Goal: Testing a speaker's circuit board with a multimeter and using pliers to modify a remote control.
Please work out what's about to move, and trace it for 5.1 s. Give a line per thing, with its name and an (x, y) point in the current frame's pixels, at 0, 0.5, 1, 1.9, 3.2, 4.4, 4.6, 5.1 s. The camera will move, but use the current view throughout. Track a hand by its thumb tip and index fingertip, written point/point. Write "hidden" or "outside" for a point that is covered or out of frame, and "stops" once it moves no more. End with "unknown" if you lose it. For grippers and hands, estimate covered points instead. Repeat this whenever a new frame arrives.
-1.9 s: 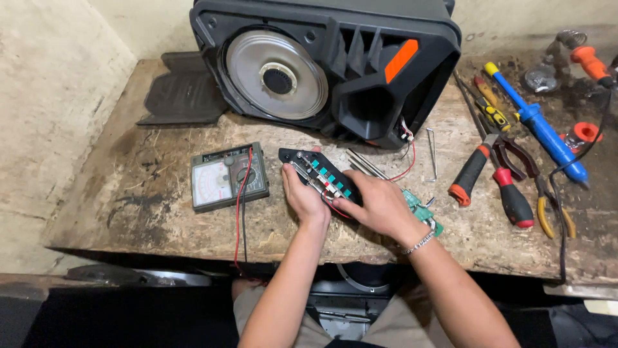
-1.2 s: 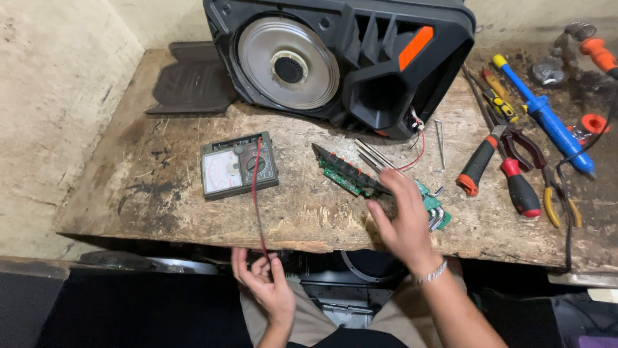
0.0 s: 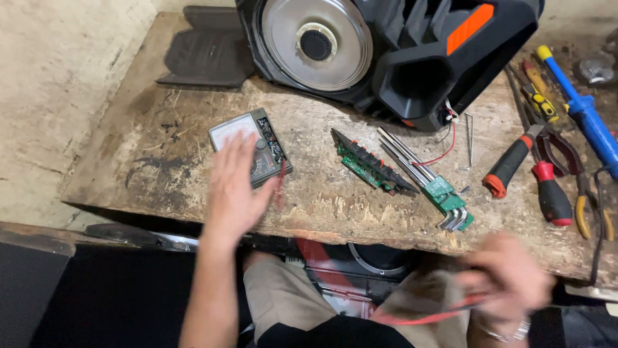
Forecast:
green circuit board with black panel: (371, 165) (371, 165) (374, 143) (383, 132) (389, 142) stops
red test probe with lead: (471, 301) (377, 263) (290, 145) (352, 143) (358, 145) stops
black test probe with lead: (483, 295) (387, 255) (399, 159) (410, 154) (423, 157) (417, 158) stops
left hand: (278, 177)/(253, 132) (373, 277)/(383, 276) (273, 147)/(306, 126) (366, 140)/(369, 135) (374, 144)/(378, 137) (377, 151)/(380, 146) stops
right hand: (461, 283)/(462, 264) (366, 252)/(375, 230) (401, 149)/(402, 142) (405, 131)/(403, 125) (406, 150)/(402, 133) (398, 148)/(397, 145) stops

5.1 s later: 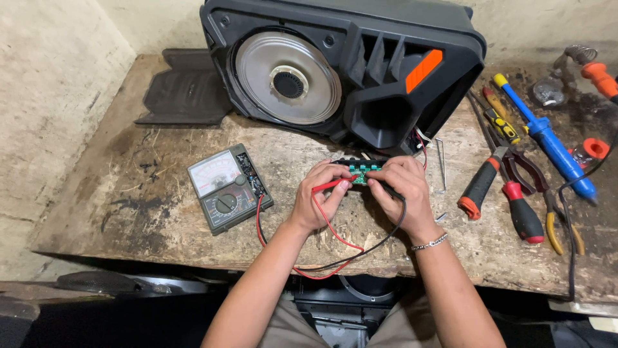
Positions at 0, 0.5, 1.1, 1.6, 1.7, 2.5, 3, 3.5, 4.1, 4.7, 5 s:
black test probe with lead: (389, 189) (389, 189) (391, 190) (392, 190) (392, 191) (389, 191) (391, 191) (386, 191) (384, 191) (377, 192) (374, 194)

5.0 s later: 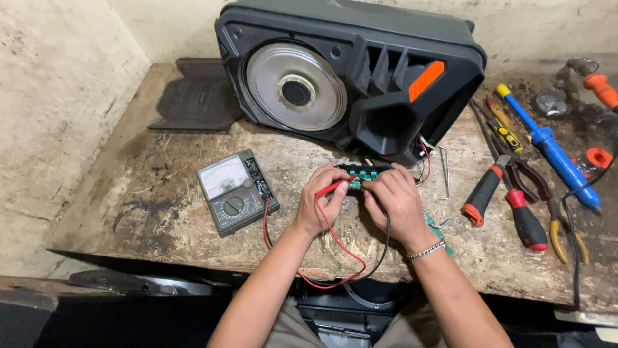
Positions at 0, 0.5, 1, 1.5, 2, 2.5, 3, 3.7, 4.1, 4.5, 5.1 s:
red test probe with lead: (331, 188) (331, 186) (332, 186) (331, 192) (329, 192) (322, 189) stops
left hand: (348, 182)/(350, 179) (347, 181)/(350, 178) (348, 182)/(350, 178) (347, 186)/(350, 184) (345, 186)/(348, 184) (338, 185)/(341, 186) (338, 184)/(339, 186) (339, 185)/(340, 185) (334, 182)/(337, 187) stops

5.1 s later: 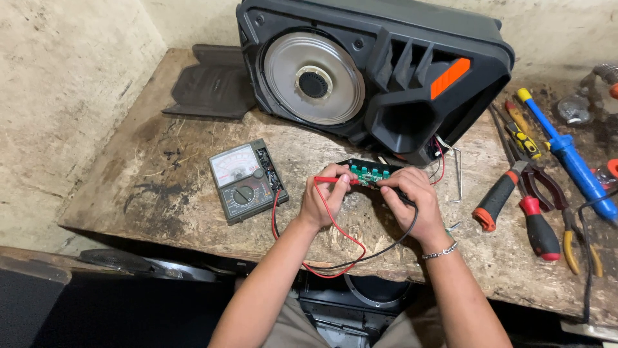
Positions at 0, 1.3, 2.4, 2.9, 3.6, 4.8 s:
left hand: (346, 175)/(352, 180) (335, 170)/(342, 176) stops

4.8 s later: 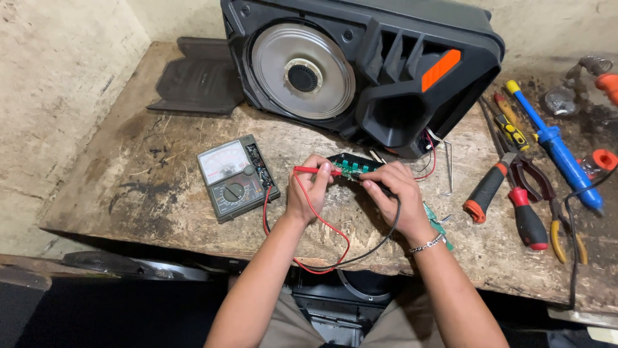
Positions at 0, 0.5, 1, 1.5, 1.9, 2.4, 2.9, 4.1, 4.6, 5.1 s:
green circuit board with black panel: (353, 168) (353, 168) (351, 170) (362, 188) (368, 197) (365, 189) (366, 186) (376, 190) stops
red test probe with lead: (314, 170) (312, 169) (312, 168) (315, 170) (330, 167) (345, 172) (314, 175) (357, 211) stops
black test probe with lead: (382, 188) (381, 188) (385, 188) (418, 195) (426, 188) (440, 196) (428, 211) (414, 224) stops
hex key set in green holder: (430, 215) (430, 215) (430, 215) (405, 195) (427, 189) (431, 189) (438, 193) stops
left hand: (327, 163)/(334, 172) (324, 160)/(330, 169) (324, 160)/(330, 170) (328, 162)/(331, 175) (329, 168)/(337, 164) (355, 186)/(346, 170) (321, 161)/(325, 165) (377, 205)/(374, 203) stops
right hand: (365, 182)/(360, 179) (362, 182)/(358, 177) (368, 182)/(362, 172) (403, 214)/(408, 188) (417, 198)/(416, 182) (428, 198)/(428, 182) (418, 202)/(419, 183) (399, 213)/(396, 207) stops

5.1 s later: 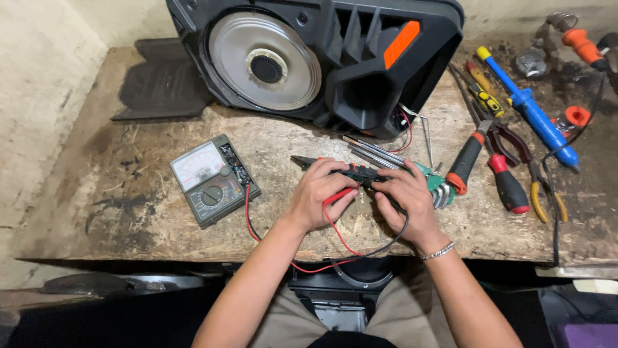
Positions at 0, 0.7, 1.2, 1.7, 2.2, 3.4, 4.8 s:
red test probe with lead: (338, 195) (338, 193) (336, 192) (337, 191) (339, 189) (335, 186) (412, 228)
black test probe with lead: (393, 202) (394, 202) (393, 203) (393, 203) (394, 203) (391, 195) (373, 229)
left hand: (357, 191)/(355, 186) (358, 189)/(354, 185) (357, 188)/(354, 183) (356, 187)/(355, 183) (358, 186)/(357, 182) (353, 183)/(351, 179) (343, 183)/(336, 152)
right hand: (376, 191)/(373, 189) (377, 191)/(374, 188) (377, 195)/(372, 191) (377, 193)/(373, 191) (379, 193)/(374, 191) (374, 188)/(371, 180) (406, 178)/(417, 159)

